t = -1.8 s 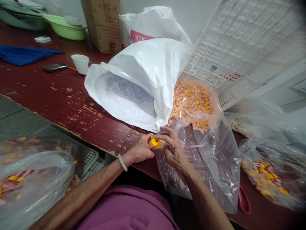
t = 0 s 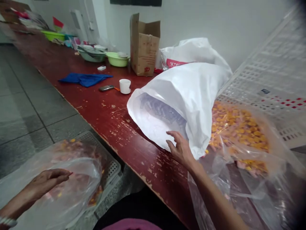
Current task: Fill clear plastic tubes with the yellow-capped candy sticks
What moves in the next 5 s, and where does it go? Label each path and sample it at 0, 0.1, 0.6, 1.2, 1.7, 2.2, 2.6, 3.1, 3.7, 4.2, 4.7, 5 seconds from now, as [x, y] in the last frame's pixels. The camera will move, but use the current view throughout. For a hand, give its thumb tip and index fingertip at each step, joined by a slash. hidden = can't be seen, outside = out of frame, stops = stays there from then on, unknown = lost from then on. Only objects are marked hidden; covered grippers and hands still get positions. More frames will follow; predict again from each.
bunch of clear plastic tubes: hidden hidden hidden hidden hidden hidden hidden [164, 133] [166, 137] [169, 143] [172, 145] [170, 145]
left hand: [77, 172]/[74, 174] [82, 165]/[81, 168] unknown
right hand: [170, 141]/[167, 133] [174, 133]/[172, 126] [189, 118]/[195, 110] [179, 118]/[183, 113] [184, 128]/[187, 118] [169, 148]/[164, 136] [174, 145]/[173, 137] [166, 135]/[168, 129] [159, 140]/[173, 129] [160, 148]/[175, 132] [163, 153]/[178, 134] [164, 155]/[177, 136]

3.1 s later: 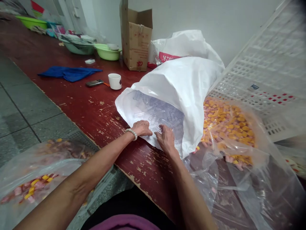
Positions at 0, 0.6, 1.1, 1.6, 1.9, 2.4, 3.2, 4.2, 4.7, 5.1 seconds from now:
bunch of clear plastic tubes: [154, 130] [155, 134] [158, 140] [161, 143] [159, 143] [161, 145] [161, 144] [161, 145] [164, 152] [173, 161]
left hand: [149, 134]/[148, 131] [158, 144]/[160, 128] [161, 151]/[163, 133] [165, 150]/[164, 140] [167, 152]/[164, 139] [167, 157]/[164, 141] [169, 154]/[163, 140] [172, 153]/[163, 139] [175, 164]/[166, 147] [184, 176]/[177, 157]
right hand: [157, 132]/[158, 126] [148, 137]/[163, 125] [149, 146]/[165, 129] [151, 151]/[168, 131] [151, 154]/[166, 133] [152, 151]/[171, 132] [216, 148]/[214, 144] [216, 148]/[217, 148] unknown

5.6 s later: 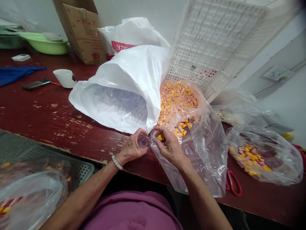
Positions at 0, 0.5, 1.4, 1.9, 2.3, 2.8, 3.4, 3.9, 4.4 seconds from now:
bunch of clear plastic tubes: [143, 141] [143, 143] [146, 140] [148, 142] [148, 142] [149, 143] [141, 138] [150, 144] [148, 144]
yellow-capped candy stick: [160, 137] [150, 142] [153, 138] hidden hidden hidden hidden hidden hidden
yellow-capped candy stick: hidden hidden hidden hidden hidden hidden hidden [166, 135] [150, 139]
left hand: [149, 147]/[148, 137] [151, 150]/[148, 139] [150, 147]/[148, 136] [151, 147]/[151, 138] [151, 148]/[151, 139] [152, 149]/[152, 140] [148, 146]/[144, 135] [151, 150]/[152, 141] [150, 152]/[152, 142]
right hand: [154, 139]/[153, 129] [159, 149]/[149, 141] [189, 134]/[187, 132] [164, 139]/[158, 136] [166, 142]/[157, 140] [166, 141]/[158, 136] [185, 131]/[182, 129] [170, 136]/[163, 132] [164, 148]/[150, 142]

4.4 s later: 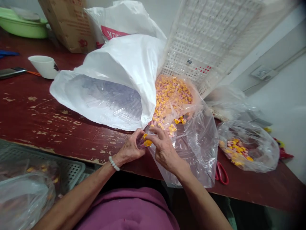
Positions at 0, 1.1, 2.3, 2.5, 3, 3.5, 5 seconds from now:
bunch of clear plastic tubes: [143, 141] [149, 142] [139, 137] [142, 139] [149, 148] [149, 146] [133, 144]
left hand: [145, 149]/[147, 139] [148, 147]/[148, 139] [144, 145]/[140, 134] [144, 146]/[143, 136] [149, 153]/[154, 139] [147, 152]/[152, 137] [135, 157]/[136, 145]
right hand: [159, 144]/[146, 139] [149, 146]/[147, 138] [172, 126]/[174, 124] [182, 122]/[181, 124] [150, 131]/[145, 126] [151, 138]/[146, 134] [128, 165]/[133, 130]

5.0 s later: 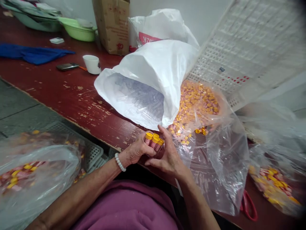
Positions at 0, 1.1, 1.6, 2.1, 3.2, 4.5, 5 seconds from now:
bunch of clear plastic tubes: [154, 142] [43, 178] hidden hidden hidden hidden hidden
left hand: [155, 154]/[157, 143] [49, 171]/[53, 165] unknown
right hand: [146, 160]/[157, 129] [104, 168]/[96, 149] [114, 152]/[106, 141] [146, 117]/[147, 113] [156, 112]/[152, 110] [155, 111]/[154, 109] [148, 110]/[151, 111]

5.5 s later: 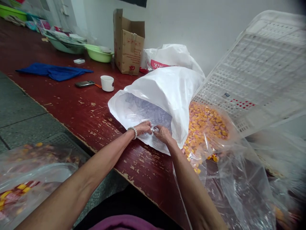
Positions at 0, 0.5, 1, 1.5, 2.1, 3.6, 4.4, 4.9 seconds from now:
bunch of clear plastic tubes: [153, 129] [150, 130] [149, 130] [147, 133] [150, 135] [149, 141] [151, 151] [174, 168]
left hand: [152, 134]/[152, 129] [150, 134]/[151, 127] [150, 134]/[150, 128] [149, 133]/[151, 129] [153, 142]/[155, 131] [157, 149]/[154, 137] [160, 162]/[155, 148] [177, 182]/[180, 168]
right hand: [155, 132]/[154, 129] [152, 130]/[153, 126] [153, 132]/[152, 127] [155, 138]/[150, 128] [158, 138]/[156, 136] [213, 178]/[210, 175] [203, 166]/[203, 162] [221, 164]/[219, 159]

